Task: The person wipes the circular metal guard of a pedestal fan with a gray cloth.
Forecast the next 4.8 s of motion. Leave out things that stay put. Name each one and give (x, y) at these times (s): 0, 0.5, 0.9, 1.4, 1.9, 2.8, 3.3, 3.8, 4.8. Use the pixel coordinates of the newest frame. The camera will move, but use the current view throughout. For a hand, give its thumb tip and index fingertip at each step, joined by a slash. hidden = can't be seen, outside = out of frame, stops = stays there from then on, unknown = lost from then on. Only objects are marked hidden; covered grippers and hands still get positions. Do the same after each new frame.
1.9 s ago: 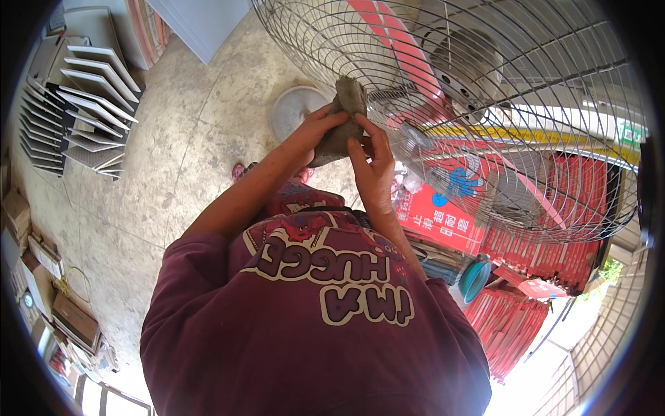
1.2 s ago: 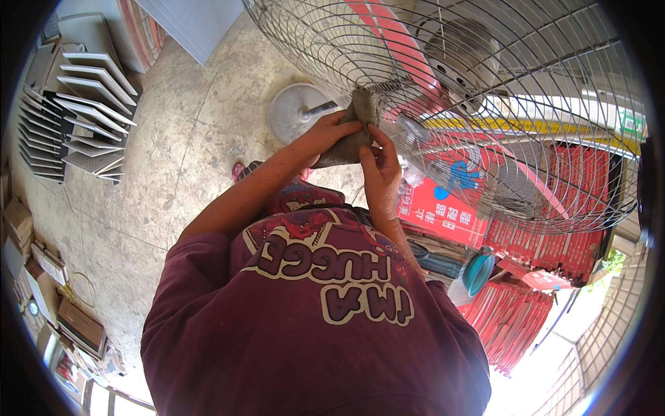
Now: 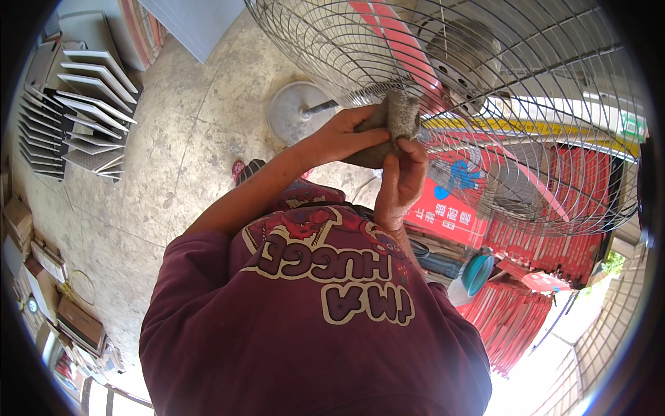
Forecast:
gray cleaning cloth: (387, 129) (372, 132) (346, 105) (249, 49) (256, 57) (288, 93) (280, 70) (282, 84) (281, 78)
left hand: (387, 135)/(394, 119) (373, 135)/(378, 122) (349, 97)/(354, 82) (251, 26)/(258, 17) (245, 31)/(251, 32) (291, 78)/(285, 71) (280, 60)/(276, 55) (282, 68)/(279, 63) (282, 67)/(278, 60)
right hand: (390, 156)/(402, 142) (380, 153)/(389, 137) (375, 153)/(386, 133) (373, 152)/(382, 132) (365, 151)/(373, 130) stops

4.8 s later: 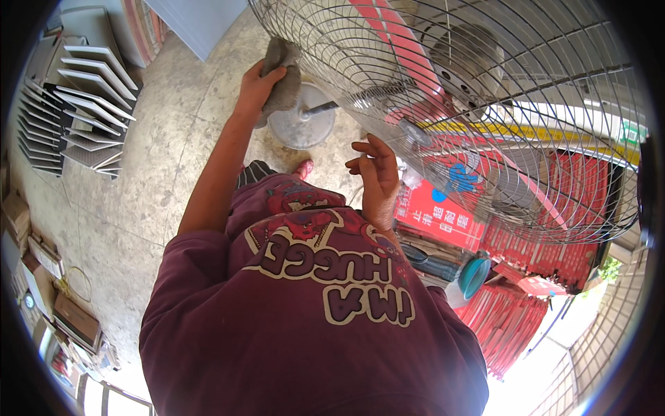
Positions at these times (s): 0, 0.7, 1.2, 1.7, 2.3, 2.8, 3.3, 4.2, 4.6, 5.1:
gray cleaning cloth: (283, 79) (280, 72) (277, 68) (296, 97) (298, 92) (304, 87) (318, 102) (335, 116) (345, 126) (351, 140)
left hand: (284, 68)/(280, 61) (282, 65)/(276, 58) (276, 58)/(269, 47) (300, 84)/(293, 74) (299, 82)/(295, 72) (306, 80)/(303, 69) (324, 93)/(321, 80) (337, 106)/(342, 103) (350, 116)/(357, 109) (358, 136)/(361, 123)

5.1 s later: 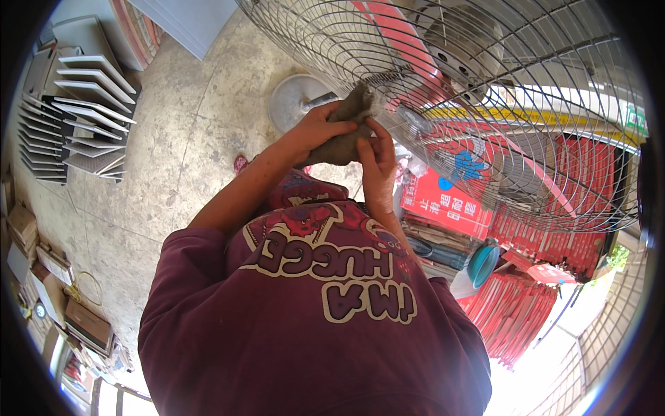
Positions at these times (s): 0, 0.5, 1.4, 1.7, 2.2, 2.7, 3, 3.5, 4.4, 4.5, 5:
gray cleaning cloth: (348, 129) (350, 129) (358, 127) (350, 130) (336, 111) (323, 111) (314, 105) (299, 92) (293, 83) (296, 87) (323, 102)
left hand: (355, 125)/(358, 111) (360, 122)/(362, 114) (367, 117)/(369, 112) (355, 116)/(358, 115) (338, 102)/(342, 94) (322, 93)/(325, 91) (312, 86)/(315, 84) (295, 73)/(295, 71) (290, 76)/(288, 65) (295, 78)/(293, 67) (324, 94)/(321, 83)
right hand: (360, 142)/(368, 122) (365, 138)/(371, 121) (372, 138)/(380, 119) (363, 136)/(370, 119) (349, 126)/(358, 103) (338, 132)/(348, 108) (338, 139)/(346, 117) (336, 146)/(344, 122) (344, 151)/(352, 128) (344, 150)/(352, 126) (341, 142)/(350, 122)

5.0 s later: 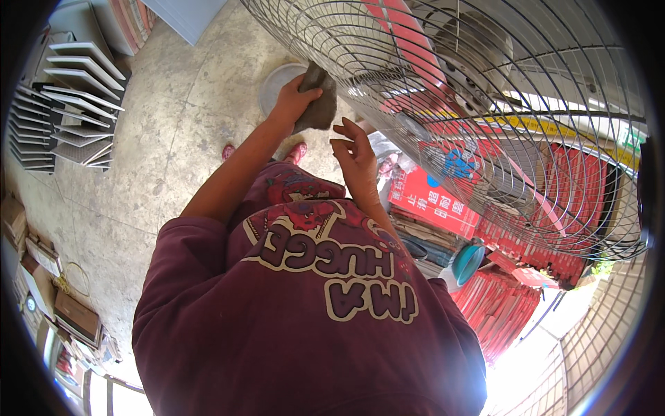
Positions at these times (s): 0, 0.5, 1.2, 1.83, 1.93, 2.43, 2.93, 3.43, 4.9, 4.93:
gray cleaning cloth: (318, 99) (323, 114) (333, 123) (333, 115) (331, 113) (327, 107) (326, 109) (329, 114) (333, 118) (335, 118)
left hand: (320, 91)/(317, 78) (323, 104)/(329, 91) (338, 118)/(342, 109) (337, 107)/(340, 97) (335, 105)/(338, 96) (328, 90)/(337, 88) (331, 89)/(340, 86) (337, 97)/(343, 92) (337, 108)/(340, 102) (338, 108)/(341, 101)
right hand: (336, 143)/(345, 122) (333, 136)/(346, 110) (343, 139)/(351, 118) (343, 134)/(352, 112) (341, 133)/(350, 111) (341, 129)/(349, 107) (341, 129)/(352, 106) (347, 130)/(358, 106) (349, 129)/(347, 120) (349, 129)/(348, 121)

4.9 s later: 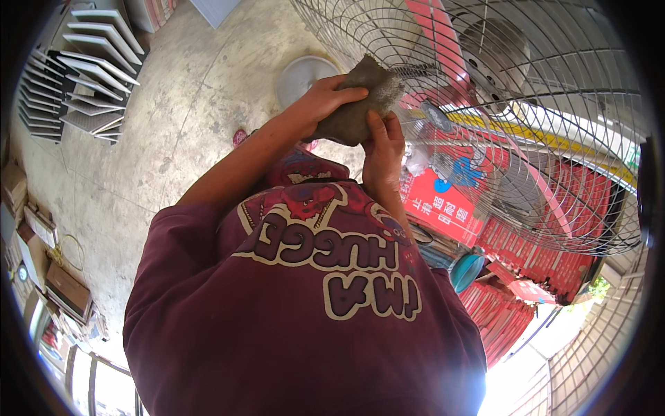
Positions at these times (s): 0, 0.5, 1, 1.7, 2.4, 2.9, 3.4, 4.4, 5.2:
gray cleaning cloth: (361, 102) (378, 92) (367, 87) (357, 71) (343, 67) (324, 50) (312, 36) outside (277, 17)
left hand: (365, 92)/(367, 88) (381, 83)/(384, 78) (355, 79)/(361, 81) (346, 74)/(353, 67) (337, 58)/(341, 47) (317, 35)/(321, 22) (305, 20)/(306, 8) outside outside
right hand: (375, 113)/(373, 107) (394, 105)/(391, 96) (385, 95)/(382, 89) (379, 77)/(381, 66) (378, 80)/(374, 67) (364, 99)/(359, 84) (360, 102)/(354, 88) (356, 111)/(352, 95) (359, 113)/(355, 98)

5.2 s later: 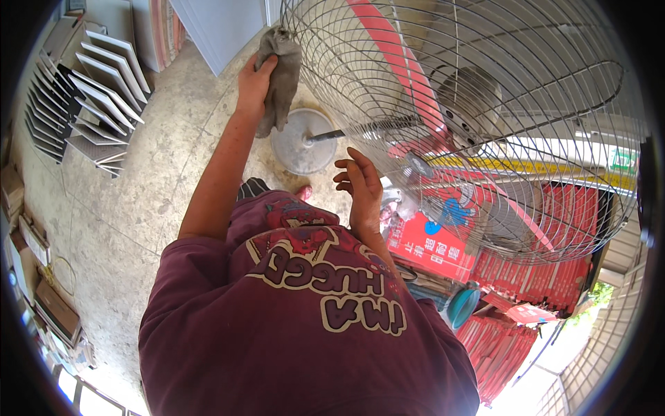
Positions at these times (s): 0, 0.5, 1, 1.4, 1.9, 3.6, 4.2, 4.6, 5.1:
gray cleaning cloth: (281, 76) (281, 82) (293, 109) (303, 98) (315, 97) (289, 90) (304, 120) stops
left hand: (274, 55)/(273, 51) (276, 63)/(277, 58) (290, 97)/(290, 88) (300, 84)/(302, 77) (311, 84)/(316, 74) (287, 70)/(287, 66) (304, 100)/(306, 97) (303, 100)/(308, 95) (299, 107)/(306, 105)
right hand: (353, 165)/(349, 151) (353, 166)/(350, 152) (352, 167)/(348, 154) (349, 168)/(346, 154) (349, 171)/(345, 157) (354, 174)/(352, 161) (357, 175)/(354, 161) (360, 174)/(358, 161) (364, 174)/(361, 162)

